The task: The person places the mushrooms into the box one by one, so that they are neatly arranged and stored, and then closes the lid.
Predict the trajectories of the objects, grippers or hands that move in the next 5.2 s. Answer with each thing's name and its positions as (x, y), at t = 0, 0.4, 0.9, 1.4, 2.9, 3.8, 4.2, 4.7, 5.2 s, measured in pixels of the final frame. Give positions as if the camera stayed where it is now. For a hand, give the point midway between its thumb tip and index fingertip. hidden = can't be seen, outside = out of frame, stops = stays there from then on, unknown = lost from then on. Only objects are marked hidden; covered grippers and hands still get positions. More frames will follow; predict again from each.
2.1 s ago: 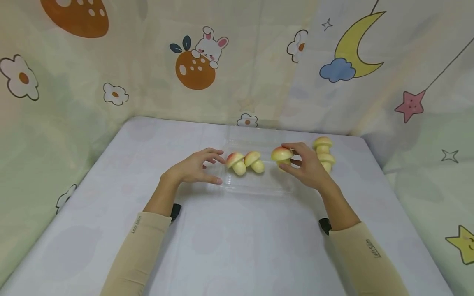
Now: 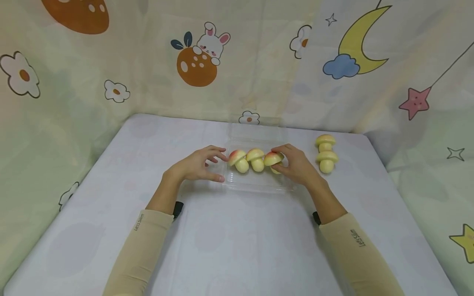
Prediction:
right hand: (274, 160) (273, 159) (273, 158) (275, 159) (295, 154) (322, 154) (330, 154) (333, 152) (335, 154)

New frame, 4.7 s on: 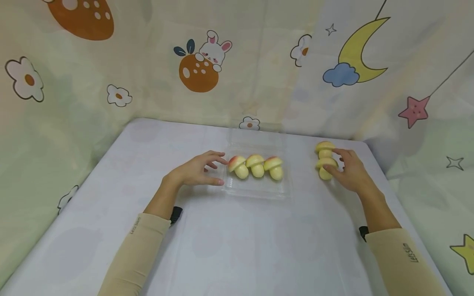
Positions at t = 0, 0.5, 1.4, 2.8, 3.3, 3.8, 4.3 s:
yellow toy mushroom with red-tipped cap: (326, 168) (326, 167) (331, 167) (309, 155) (304, 154) (293, 157) (285, 160)
right hand: (332, 159) (334, 160) (334, 160) (309, 148) (304, 147) (292, 153) (282, 157)

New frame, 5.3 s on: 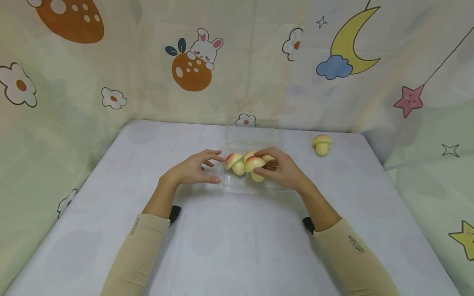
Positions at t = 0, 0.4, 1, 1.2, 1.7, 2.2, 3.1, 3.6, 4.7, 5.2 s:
yellow toy mushroom with red-tipped cap: (256, 168) (254, 174) (252, 177) stops
right hand: (257, 165) (254, 171) (250, 174) (250, 175) (250, 175) (250, 174) (263, 167) (276, 158) (302, 148) (310, 146)

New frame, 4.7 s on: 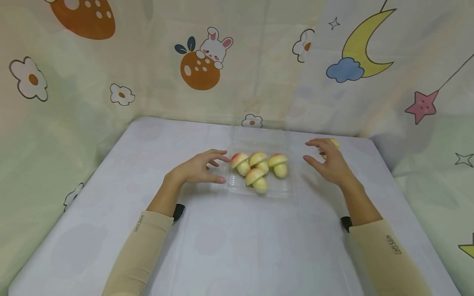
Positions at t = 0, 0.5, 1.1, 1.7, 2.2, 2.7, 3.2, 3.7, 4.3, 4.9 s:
yellow toy mushroom with red-tipped cap: (334, 144) (334, 144) (334, 144) (327, 147) (326, 150) (327, 155) (328, 160) (326, 161) (318, 160) (308, 159)
right hand: (309, 151) (318, 149) (323, 143) (330, 145) (328, 149) (327, 153) (329, 156) (328, 157) (319, 157) (309, 157)

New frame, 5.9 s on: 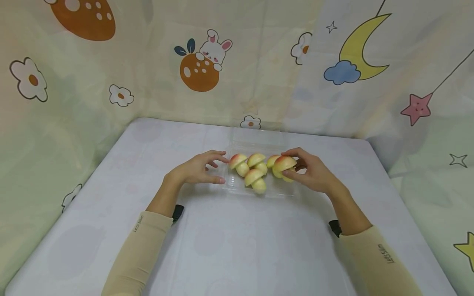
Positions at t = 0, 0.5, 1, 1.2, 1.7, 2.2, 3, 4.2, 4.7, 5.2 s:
yellow toy mushroom with red-tipped cap: (285, 167) (280, 173) (277, 178) (275, 179) stops
left hand: (228, 172) (228, 173) (228, 172) (228, 172) (228, 172) (228, 172) (233, 166) (246, 176) (249, 178) (250, 177)
right hand: (286, 166) (279, 172) (276, 177) (274, 178) (275, 179) (277, 167) (280, 163) (274, 167) (275, 182) (274, 178)

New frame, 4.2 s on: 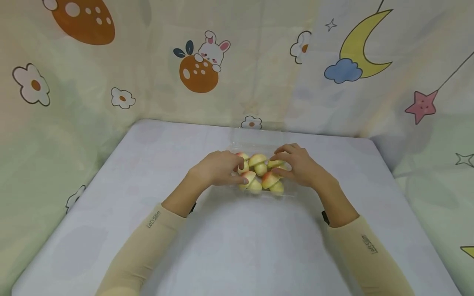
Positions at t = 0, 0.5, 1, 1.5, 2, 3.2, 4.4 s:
clear plastic box's hinged lid: (259, 141) (259, 141) (259, 141) (259, 141) (259, 141) (260, 139) (264, 120)
left hand: (244, 177) (248, 179) (249, 178) (243, 169) (236, 155) (237, 131) (233, 118)
right hand: (273, 168) (274, 182) (273, 179) (272, 178) (281, 157) (291, 137) (301, 128)

